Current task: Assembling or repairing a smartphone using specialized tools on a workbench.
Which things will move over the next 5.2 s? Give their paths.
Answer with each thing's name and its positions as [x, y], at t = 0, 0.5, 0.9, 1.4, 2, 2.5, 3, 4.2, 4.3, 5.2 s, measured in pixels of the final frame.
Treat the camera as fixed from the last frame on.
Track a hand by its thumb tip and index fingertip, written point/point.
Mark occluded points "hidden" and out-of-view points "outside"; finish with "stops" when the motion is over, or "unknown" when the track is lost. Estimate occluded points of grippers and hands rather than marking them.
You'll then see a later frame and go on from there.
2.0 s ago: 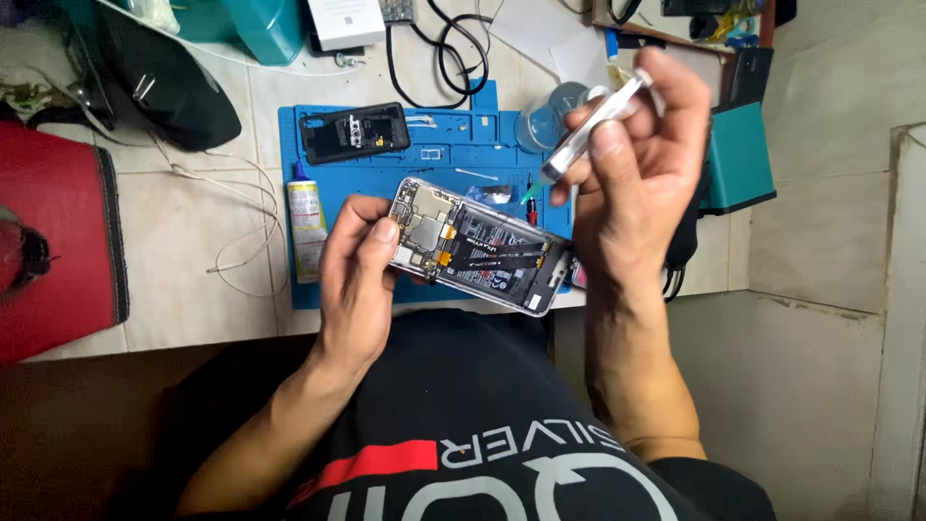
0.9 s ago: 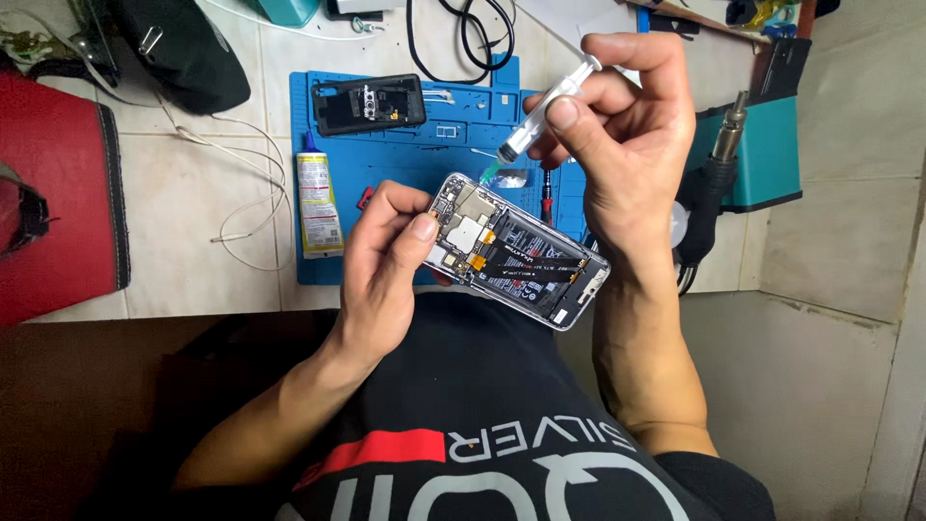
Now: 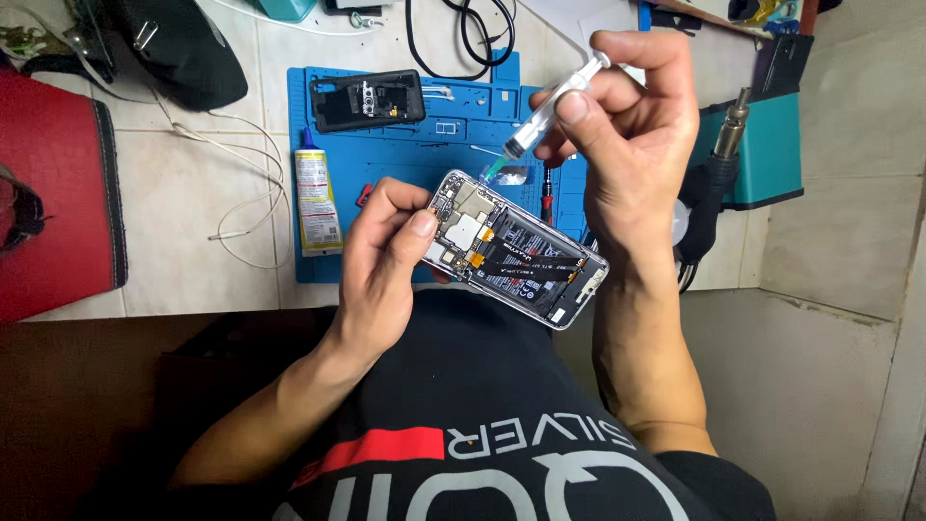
opened smartphone with exposed board and battery: [514, 249] [475, 225] [414, 188] [445, 197] [472, 205] [476, 210] [476, 213] [478, 216] [478, 216] [434, 182]
clear syringe with green needle: [554, 109] [610, 91] [507, 194] [449, 251] stops
pink and white toothbrush: hidden hidden hidden hidden [585, 204] hidden hidden hidden hidden [502, 243]
left hand: [426, 217]/[432, 220] [389, 201]/[398, 203] [326, 176]/[332, 172] [362, 181]/[369, 179] [391, 189]/[399, 188] [405, 196]/[409, 195] [410, 198]/[414, 195] [411, 202]/[415, 199] [411, 201]/[415, 198] [362, 176]/[362, 173]
right hand: [566, 95]/[607, 54] [615, 99]/[643, 90] [483, 237]/[498, 236] [496, 259]/[511, 246] [571, 215]/[565, 210] [512, 234]/[506, 220] [508, 221]/[499, 208] [509, 218]/[502, 210] [510, 218]/[503, 210] [479, 255]/[490, 249]

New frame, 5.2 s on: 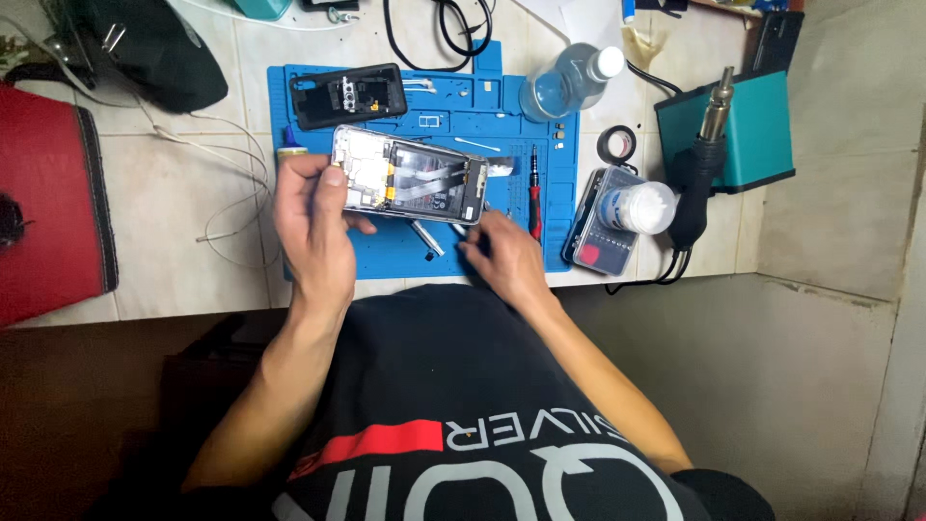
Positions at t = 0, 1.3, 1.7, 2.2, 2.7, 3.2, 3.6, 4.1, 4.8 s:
opened smartphone with exposed board and battery: [408, 175] [392, 174] [341, 178] [361, 184] [435, 197] [437, 204] [437, 204] [437, 205] [383, 177]
pink and white toothbrush: [460, 230] [465, 252] stops
white cotton swab: hidden hidden [456, 161] [491, 181] [464, 193] [430, 192] [429, 192] [429, 193] [482, 195]
left hand: [334, 171]/[337, 168] [312, 170]/[315, 169] [258, 185]/[265, 182] [286, 187]/[292, 185] [358, 189]/[364, 187] [372, 198]/[379, 195] [371, 197]/[381, 194] [373, 197]/[383, 195] [309, 178]/[314, 175]
right hand: [466, 249]/[476, 242] [488, 195]/[495, 190] [469, 176]/[476, 170] [494, 187]/[494, 195] [483, 196]/[485, 190] [443, 196]/[447, 194] [440, 195]/[446, 195] [438, 198]/[446, 196] [494, 206]/[498, 198]

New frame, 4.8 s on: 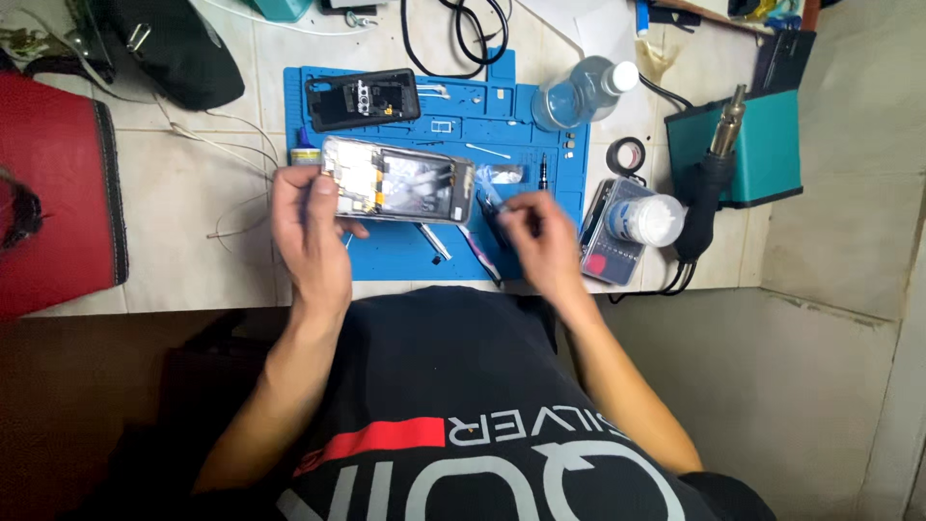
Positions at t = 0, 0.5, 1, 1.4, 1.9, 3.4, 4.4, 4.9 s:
opened smartphone with exposed board and battery: [396, 181] [415, 185] [426, 188] [437, 194] [456, 206] [472, 217] [427, 196] [448, 203]
clear syringe with green needle: [435, 242] [435, 242] [435, 242] [435, 242] [435, 242] [435, 242] [435, 242] [486, 221]
pink and white toothbrush: [480, 253] [491, 241] [498, 234] [519, 219] [444, 223] hidden hidden hidden
left hand: [324, 180]/[329, 177] [343, 178]/[347, 179] [353, 181]/[360, 182] [363, 186]/[370, 186] [385, 196]/[390, 195] [404, 203]/[409, 202] [359, 191]/[364, 191] [375, 194]/[382, 194]
right hand: [503, 212]/[508, 204] [474, 244]/[491, 228] [493, 238]/[515, 224] [506, 232]/[517, 227] [520, 218]/[516, 207] [507, 216]/[511, 207] [448, 250]/[472, 234] [466, 228]/[472, 215]

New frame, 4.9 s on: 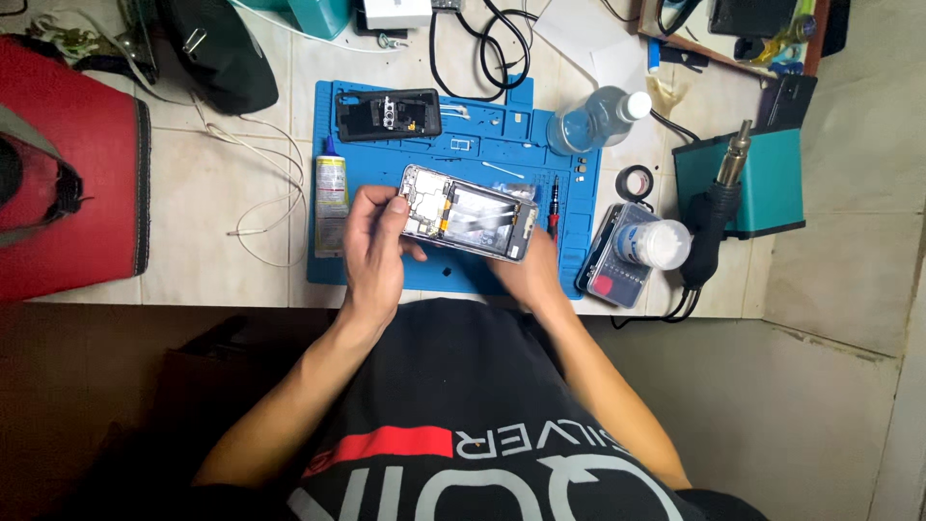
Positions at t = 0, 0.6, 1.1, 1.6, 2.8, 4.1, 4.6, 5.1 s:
opened smartphone with exposed board and battery: [466, 213] [500, 245] [514, 262] [515, 262] [431, 195] [465, 217] [490, 241] [490, 243]
clear syringe with green needle: [518, 226] [597, 191] [552, 181] [548, 179] hidden [465, 267] stops
left hand: [398, 199]/[403, 201] [428, 213]/[437, 215] [442, 223]/[453, 225] [442, 224]/[454, 225] [356, 181]/[363, 179] [396, 197]/[403, 198] [431, 212]/[436, 213] [432, 215]/[437, 215]
right hand: [479, 241]/[485, 229] [627, 167]/[622, 163] [557, 166]/[570, 163] [551, 164]/[564, 164] [471, 262]/[483, 254] [512, 189]/[514, 185] [483, 197]/[483, 185] [481, 186]/[490, 176]

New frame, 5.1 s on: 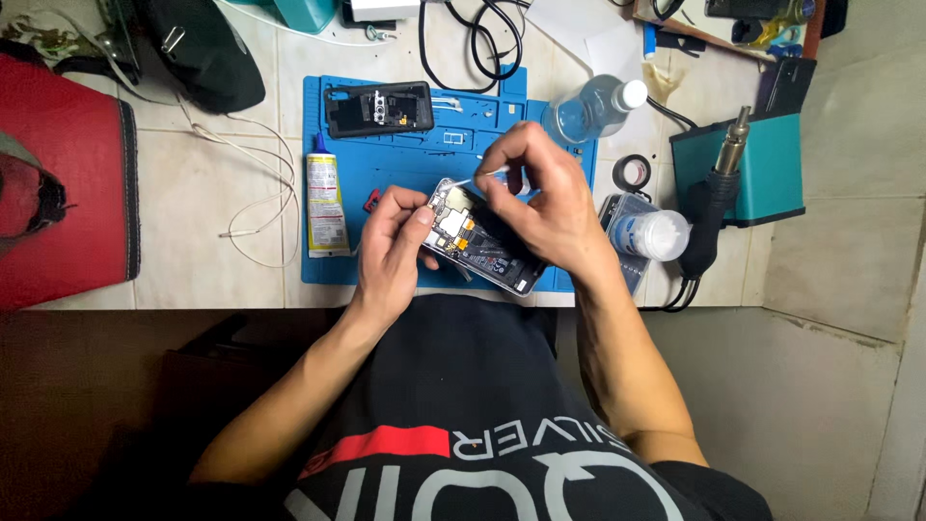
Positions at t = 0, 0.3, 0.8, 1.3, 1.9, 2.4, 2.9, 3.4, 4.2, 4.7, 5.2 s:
opened smartphone with exposed board and battery: [486, 237] [441, 206] [425, 191] [457, 206] [471, 218] [473, 221] [449, 199] [457, 207] [478, 227] [480, 230] [469, 220]
pink and white toothbrush: [497, 272] [497, 272] [510, 231] [523, 188] [489, 196] [491, 198] [528, 168] [462, 173] stops
white cotton swab: [475, 179] [534, 159] hidden hidden hidden hidden hidden hidden [481, 188] [467, 195] [516, 139]
left hand: [425, 211]/[432, 210] [373, 192]/[381, 190] [354, 178]/[358, 176] [389, 190]/[394, 190] [407, 198]/[414, 199] [409, 199]/[416, 197] [380, 186]/[388, 184] [388, 191]/[394, 193] [411, 201]/[419, 203] [417, 204]/[423, 205] [404, 198]/[412, 198]
right hand: [475, 181]/[484, 170] [537, 157]/[550, 157] [495, 231]/[501, 218] [519, 218]/[525, 214] [508, 208]/[520, 192] [509, 207]/[521, 197] [538, 189]/[549, 183] [476, 221]/[468, 199] [479, 187]/[487, 180] [454, 199]/[464, 188] [520, 151]/[527, 136]

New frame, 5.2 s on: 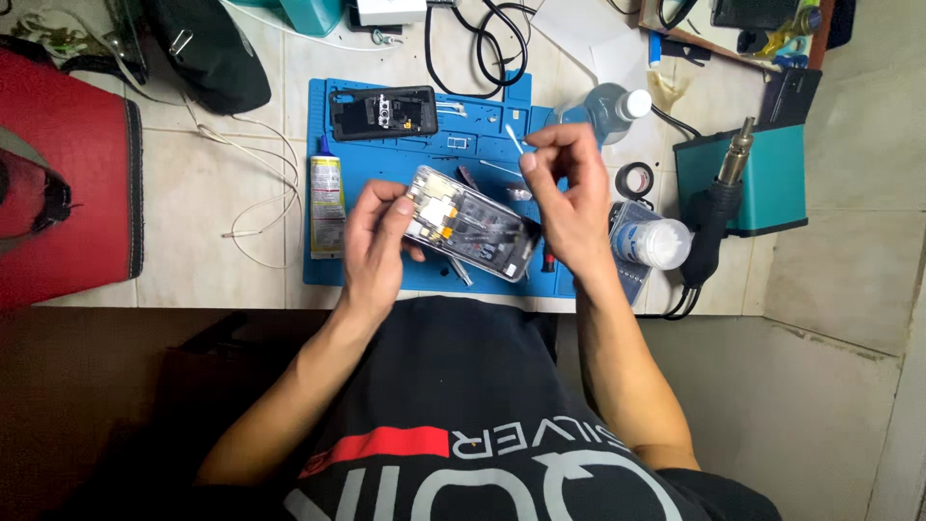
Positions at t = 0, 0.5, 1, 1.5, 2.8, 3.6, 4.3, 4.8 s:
opened smartphone with exposed board and battery: [470, 224] [455, 223] [490, 259] [501, 265] [500, 274] [504, 269] [514, 242] [517, 241]
left hand: [405, 201]/[414, 201] [392, 193]/[398, 193] [448, 205]/[451, 196] [492, 191]/[497, 191] [509, 211]/[513, 196] [456, 170]/[494, 144] [463, 218]/[468, 163] [456, 214]/[475, 174]
right hand: [522, 157]/[529, 142] [477, 235]/[484, 212] [517, 193]/[504, 198] [528, 242]/[500, 227] [510, 265]/[508, 235] [510, 247]/[503, 217] [526, 225]/[522, 189] [529, 223]/[525, 180]

